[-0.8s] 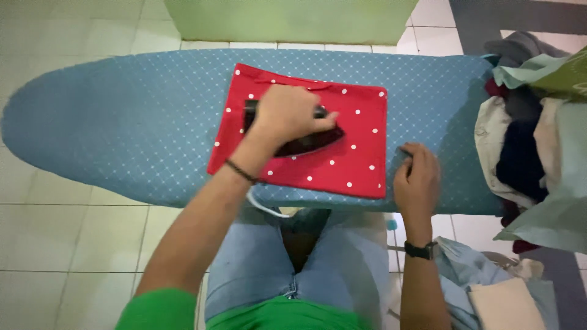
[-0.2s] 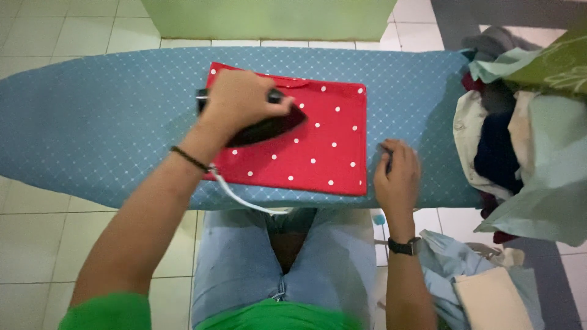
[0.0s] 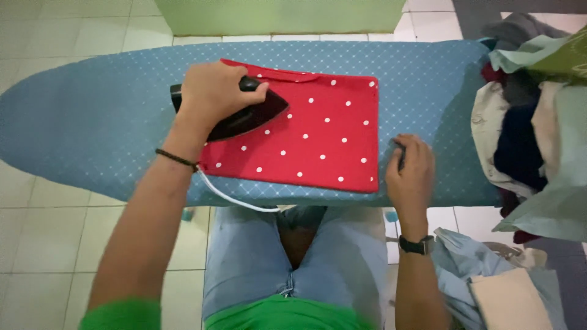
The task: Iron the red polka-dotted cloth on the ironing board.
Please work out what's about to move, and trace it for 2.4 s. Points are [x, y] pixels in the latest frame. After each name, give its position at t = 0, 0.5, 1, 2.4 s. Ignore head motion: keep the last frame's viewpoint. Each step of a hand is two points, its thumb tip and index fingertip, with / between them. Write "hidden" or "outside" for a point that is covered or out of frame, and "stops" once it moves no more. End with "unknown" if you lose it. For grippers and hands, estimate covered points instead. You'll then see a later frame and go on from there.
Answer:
black clothes iron: [229, 110] [302, 104] [279, 94] [243, 110]
left hand: [267, 86]/[231, 94] [352, 84]/[320, 84] [321, 74]/[288, 70] [281, 101]/[250, 100]
right hand: [397, 151]/[396, 141] [400, 150]/[397, 140] [389, 150]/[399, 138] [368, 152]/[391, 141]

